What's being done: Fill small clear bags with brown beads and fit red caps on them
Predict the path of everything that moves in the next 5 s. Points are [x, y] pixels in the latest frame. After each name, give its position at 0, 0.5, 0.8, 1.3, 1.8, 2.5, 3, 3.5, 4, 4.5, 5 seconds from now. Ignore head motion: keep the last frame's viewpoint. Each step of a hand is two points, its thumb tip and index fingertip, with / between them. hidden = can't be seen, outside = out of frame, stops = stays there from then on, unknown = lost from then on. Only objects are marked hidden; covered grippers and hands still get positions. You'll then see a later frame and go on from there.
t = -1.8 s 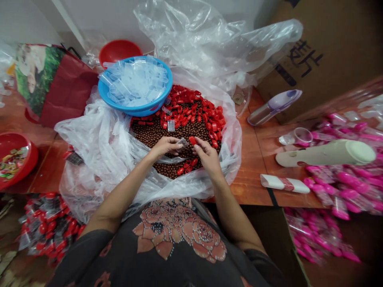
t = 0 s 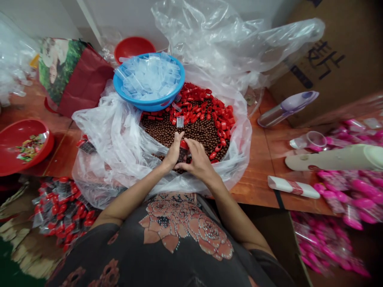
small clear plastic container: [184, 156] [182, 158] [176, 161] [86, 149] hidden hidden hidden hidden hidden hidden hidden
red plastic cap: [184, 144] [182, 149] [175, 153] [83, 141] hidden hidden hidden hidden hidden hidden hidden
small clear plastic container: [180, 122] [180, 122] [180, 122] [180, 122] [181, 119] [192, 137] [202, 135] [193, 137] [191, 145] [189, 147] [190, 149]
red plastic cap: hidden hidden hidden hidden hidden hidden hidden [214, 134] [207, 138] [208, 140] [196, 142]
left hand: [178, 133]/[184, 132] [180, 141]/[185, 139] [175, 146]/[180, 142] [65, 136]/[74, 140] [185, 122]/[184, 118] [191, 140]/[193, 135] [199, 137]/[202, 134] [192, 140]/[193, 136] [190, 149]/[190, 144] [186, 152]/[188, 146] [189, 154]/[187, 148]
right hand: [177, 161]/[182, 138] [175, 163]/[178, 144] [169, 168]/[171, 149] [178, 165]/[174, 154] [189, 155]/[186, 152] [213, 147]/[206, 142] [226, 141]/[220, 132] [214, 134]/[214, 132] [209, 136]/[209, 131] [205, 143]/[206, 134] [198, 146]/[195, 137]

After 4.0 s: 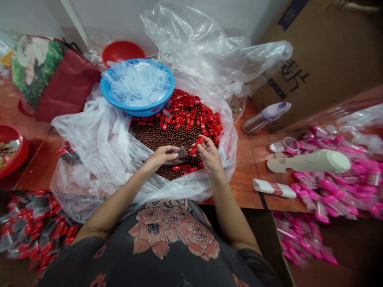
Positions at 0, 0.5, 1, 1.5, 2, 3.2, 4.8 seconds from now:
small clear plastic container: [182, 151] [179, 154] [180, 157] [182, 158] [176, 165] [176, 168] hidden
red plastic cap: [197, 145] [198, 147] [186, 149] [183, 150] [177, 156] [176, 159] hidden
left hand: [180, 156]/[180, 150] [176, 159]/[179, 153] [179, 161]/[177, 155] [179, 160]/[176, 153] [175, 149]/[181, 156] [173, 150]/[182, 156] unknown
right hand: [198, 144]/[198, 138] [195, 151]/[196, 141] [188, 154]/[185, 144] [179, 164]/[182, 146] [173, 171]/[175, 153] [171, 172]/[172, 153] [166, 117]/[164, 110]

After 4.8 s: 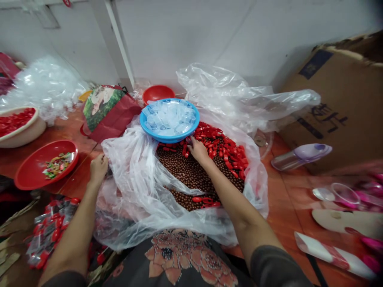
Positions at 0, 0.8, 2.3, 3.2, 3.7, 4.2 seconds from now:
small clear plastic container: [189, 142] [186, 169] [212, 169] [209, 182] [208, 186] [206, 187]
red plastic cap: hidden hidden [231, 173] [217, 178] [211, 182] [209, 181]
right hand: [190, 145]/[189, 139] [215, 175]/[212, 168] [237, 167]/[236, 163] [219, 179]/[217, 174] [215, 178]/[209, 181] [208, 188]/[204, 177]

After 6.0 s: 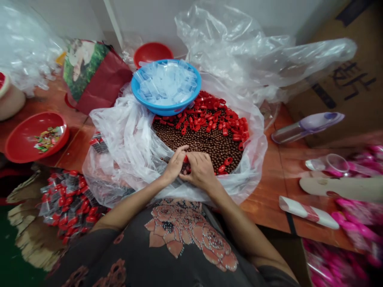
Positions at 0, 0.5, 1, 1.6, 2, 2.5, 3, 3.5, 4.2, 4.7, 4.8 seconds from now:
small clear plastic container: [186, 167] [96, 143] hidden hidden hidden hidden hidden hidden hidden hidden hidden
red plastic cap: [186, 159] [92, 136] hidden hidden hidden hidden hidden hidden hidden hidden hidden
small clear plastic container: hidden hidden hidden hidden hidden hidden hidden [180, 137] [201, 154] [205, 152] [209, 152]
small clear plastic container: hidden hidden hidden [174, 136] [174, 136] [174, 136] [196, 135] [221, 135] stops
right hand: [179, 170]/[183, 152] [178, 150]/[171, 144] [157, 136]/[154, 134] [152, 149]/[146, 136] [146, 146]/[143, 139] [142, 142]/[138, 136] [171, 141]/[168, 135] [185, 157]/[178, 145] [235, 172]/[227, 168] [239, 167]/[233, 160] [237, 163]/[234, 157]

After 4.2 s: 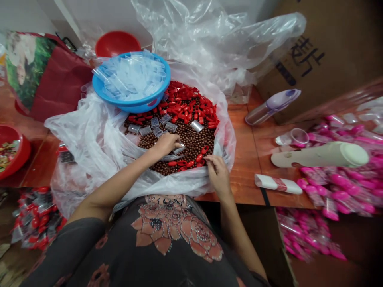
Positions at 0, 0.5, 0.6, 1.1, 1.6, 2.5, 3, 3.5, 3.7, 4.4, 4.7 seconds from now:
small clear plastic container: [179, 148] [182, 146] [186, 145] [194, 142] [199, 142] [188, 147] [187, 148] [187, 151] [184, 153] [179, 160] [179, 159]
red plastic cap: [204, 151] [204, 151] [207, 150] [204, 149] [215, 144] [191, 144] [195, 141] [186, 145] [182, 147] [182, 153] [178, 150]
left hand: [182, 147]/[181, 145] [183, 148]/[185, 145] [187, 148]/[188, 143] [192, 146]/[195, 140] [198, 145]/[199, 140] [186, 151]/[189, 142] [183, 152]/[186, 144] [182, 154]/[185, 145] [180, 150]/[185, 147] [179, 149]/[186, 148] [173, 144]/[185, 150]
right hand: [210, 161]/[203, 158] [213, 156]/[209, 150] [211, 152]/[209, 147] [202, 149]/[206, 141] [214, 147]/[217, 138] [194, 149]/[192, 138] [199, 144]/[197, 136] [185, 157]/[186, 141] [180, 160]/[183, 143] [189, 154]/[193, 146] [172, 166]/[177, 145]

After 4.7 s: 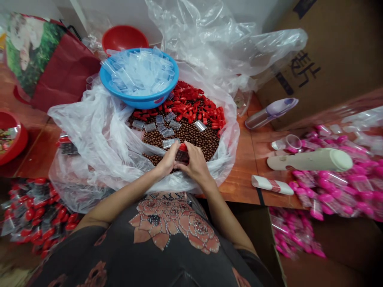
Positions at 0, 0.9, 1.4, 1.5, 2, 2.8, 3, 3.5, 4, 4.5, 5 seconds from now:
small clear plastic container: [182, 156] [182, 160] [56, 131] [54, 131] [48, 134] stops
red plastic cap: [183, 147] [183, 150] [54, 123] [52, 124] [41, 130] stops
small clear plastic container: [175, 125] [175, 125] [175, 125] [175, 125] [175, 125] [169, 133] [174, 140] [182, 143] [191, 140] [188, 140] [188, 147]
red plastic cap: hidden hidden hidden hidden hidden hidden [173, 162] [186, 157] [184, 166] [180, 166] [202, 140]
small clear plastic container: [170, 143] [170, 143] [170, 143] [170, 143] [170, 145] [187, 120] stops
left hand: [179, 141]/[190, 147] [178, 140]/[191, 151] [68, 114]/[84, 109] unknown
right hand: [176, 162]/[182, 142] [176, 164]/[180, 148] [198, 150]/[198, 138] [204, 147]/[203, 137] [177, 147]/[171, 139] [185, 147]/[183, 146] [179, 166]/[178, 163] [192, 162]/[188, 157] [188, 164]/[185, 164] [182, 171]/[182, 169] [200, 149]/[201, 140]

